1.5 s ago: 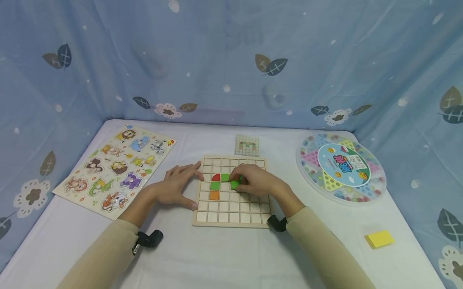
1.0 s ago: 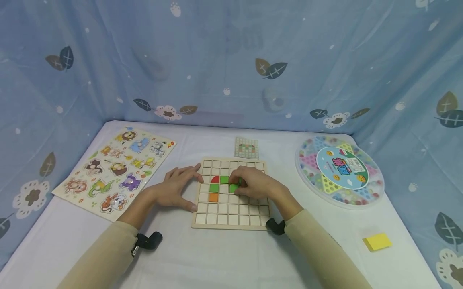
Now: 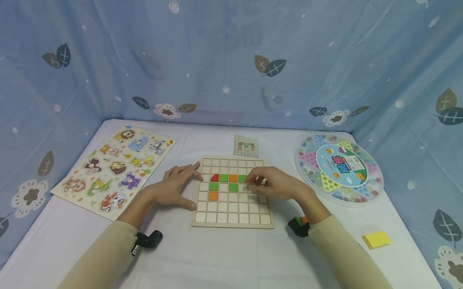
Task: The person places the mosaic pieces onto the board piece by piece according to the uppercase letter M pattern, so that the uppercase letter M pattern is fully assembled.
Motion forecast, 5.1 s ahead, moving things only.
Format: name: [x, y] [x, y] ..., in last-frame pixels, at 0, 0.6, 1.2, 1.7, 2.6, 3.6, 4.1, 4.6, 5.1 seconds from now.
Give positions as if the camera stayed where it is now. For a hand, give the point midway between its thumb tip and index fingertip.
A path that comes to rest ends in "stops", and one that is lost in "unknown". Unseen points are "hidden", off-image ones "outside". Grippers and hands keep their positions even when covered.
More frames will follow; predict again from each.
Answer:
green square mosaic tile: [298, 221] [298, 221] [298, 221] [298, 221] [297, 223] [292, 207] [285, 197] [274, 187] [262, 179]
right hand: [250, 188] [267, 198] [280, 206] [289, 211] [295, 225] [292, 206] [288, 198] [276, 190] [263, 181]

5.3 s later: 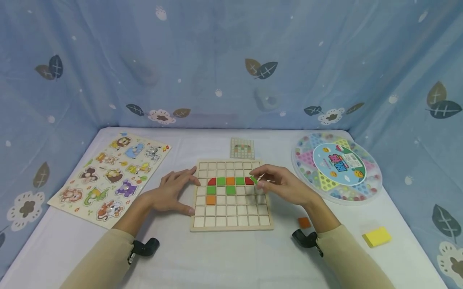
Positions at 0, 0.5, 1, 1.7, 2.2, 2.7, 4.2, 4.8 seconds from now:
green square mosaic tile: [254, 179] [250, 180] [248, 182] [249, 187] stops
right hand: [256, 181] [251, 181] [249, 184] [248, 188] [248, 190] [249, 186] [264, 194] [281, 205]

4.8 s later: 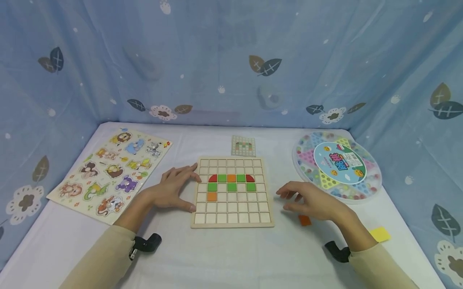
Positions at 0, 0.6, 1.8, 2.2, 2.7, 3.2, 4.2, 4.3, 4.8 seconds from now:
orange square mosaic tile: [305, 220] [305, 220] [304, 218] [301, 207] [293, 200] [277, 194] [255, 190] [253, 190] [251, 193]
right hand: [282, 203] [294, 210] [302, 218] [302, 209] [294, 202] [278, 196] [255, 193] [254, 192] [249, 196]

